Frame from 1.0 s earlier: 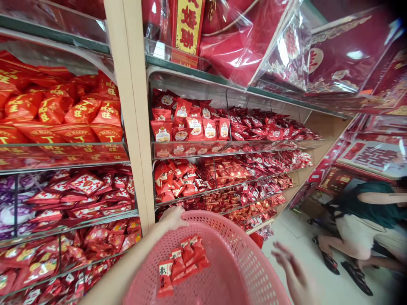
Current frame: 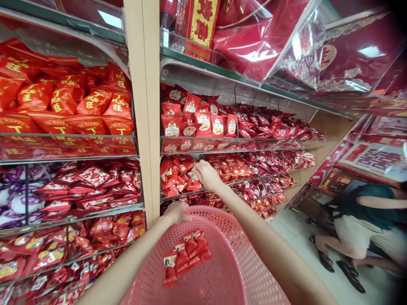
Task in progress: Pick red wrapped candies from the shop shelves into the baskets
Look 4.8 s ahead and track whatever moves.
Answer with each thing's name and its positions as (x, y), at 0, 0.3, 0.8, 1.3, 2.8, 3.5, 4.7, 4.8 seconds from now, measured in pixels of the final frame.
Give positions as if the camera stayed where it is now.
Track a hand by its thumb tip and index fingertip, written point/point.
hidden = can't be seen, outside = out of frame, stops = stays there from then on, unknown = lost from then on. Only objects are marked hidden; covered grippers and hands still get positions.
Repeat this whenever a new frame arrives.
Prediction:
pink plastic baskets: (203, 263) (201, 269) (202, 268) (201, 257) hidden (204, 265) (202, 257) (203, 254)
red wrapped candy: (193, 175) (199, 199) (176, 256) (174, 254) hidden hidden hidden hidden
right hand: (194, 169)/(194, 171) (202, 186)/(199, 189) (175, 240)/(176, 245) (188, 219)/(194, 224) (188, 242)/(180, 227) (188, 263)/(190, 262) (184, 187)/(187, 194) (190, 169)/(192, 177)

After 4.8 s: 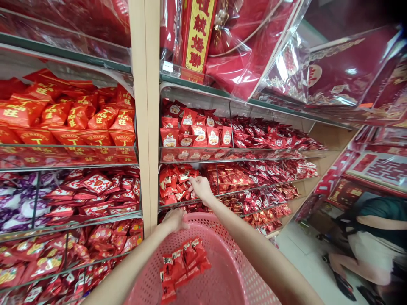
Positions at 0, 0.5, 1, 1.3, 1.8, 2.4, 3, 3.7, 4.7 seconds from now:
pink plastic baskets: (200, 268) (200, 270) (203, 281) (203, 279) (202, 278) (202, 277) (200, 275) (202, 281) (202, 277)
red wrapped candy: hidden (188, 176) (197, 219) (194, 228) (198, 242) (198, 243) (198, 244) (196, 246) (199, 243)
red wrapped candy: hidden hidden hidden hidden hidden hidden (182, 188) (194, 227) hidden
right hand: (189, 178)/(190, 186) (193, 175)/(193, 177) (209, 213)/(210, 216) (203, 220)/(204, 222) (194, 227)/(193, 231) (187, 241)/(191, 235) (181, 192)/(183, 191) (200, 230)/(203, 235) (188, 191)/(190, 193)

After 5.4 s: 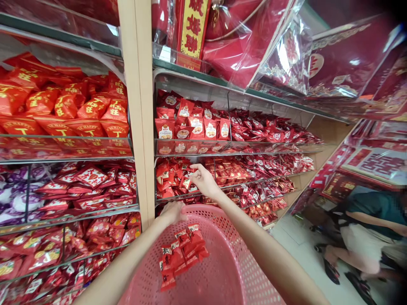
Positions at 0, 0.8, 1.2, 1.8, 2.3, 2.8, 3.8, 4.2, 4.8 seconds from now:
pink plastic baskets: (200, 264) (203, 267) (202, 277) (203, 286) (202, 287) (200, 285) (196, 281) (195, 285) (195, 275)
red wrapped candy: (188, 180) (202, 216) (196, 224) (187, 238) hidden hidden hidden hidden hidden
red wrapped candy: hidden hidden hidden hidden hidden hidden (189, 210) (186, 229) (186, 234)
right hand: (192, 177)/(190, 169) (209, 206)/(205, 201) unknown

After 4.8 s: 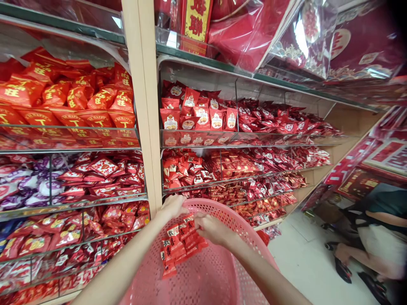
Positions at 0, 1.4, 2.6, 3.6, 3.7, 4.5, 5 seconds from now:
pink plastic baskets: (200, 260) (197, 249) (202, 250) (198, 244) (199, 246) (203, 253) (207, 247)
red wrapped candy: hidden (194, 166) (182, 224) stops
red wrapped candy: hidden hidden hidden (175, 163) (183, 171) (210, 231) (212, 233)
right hand: (201, 229)/(199, 232) (194, 167)/(192, 166) (181, 224)/(182, 221) (177, 163)/(180, 170) (184, 170)/(188, 176) (216, 238)/(212, 237) (211, 197)/(212, 201)

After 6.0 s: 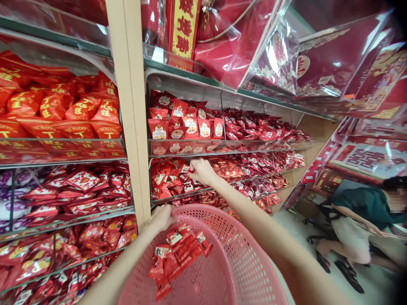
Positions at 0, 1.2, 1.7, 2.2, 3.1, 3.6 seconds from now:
pink plastic baskets: (200, 263) (200, 259) (196, 254) (195, 255) (199, 260) (199, 267)
red wrapped candy: (190, 169) (203, 238) (201, 239) (202, 238) (202, 239) hidden
red wrapped candy: hidden hidden hidden (178, 173) (202, 205) (208, 231)
right hand: (189, 175)/(192, 172) (204, 230)/(207, 232) (173, 184)/(176, 177) (175, 190)/(173, 176) (204, 200)/(198, 204) (203, 227)/(208, 233)

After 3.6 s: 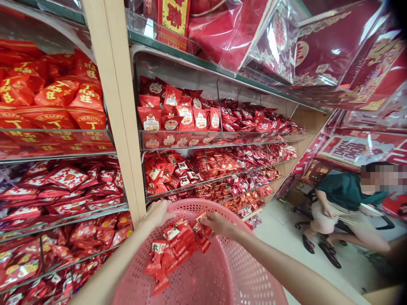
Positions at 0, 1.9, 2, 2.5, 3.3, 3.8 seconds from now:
pink plastic baskets: (196, 259) hidden (190, 253) (193, 256) (195, 265) (194, 263)
red wrapped candy: (204, 224) hidden (196, 227) (196, 228) hidden hidden
red wrapped candy: hidden hidden hidden (183, 168) (198, 221) (192, 223)
right hand: (200, 221)/(205, 225) (160, 174)/(157, 174) (159, 175)/(158, 176) (194, 174)/(196, 175) (199, 211)/(199, 216) (194, 214)/(195, 212)

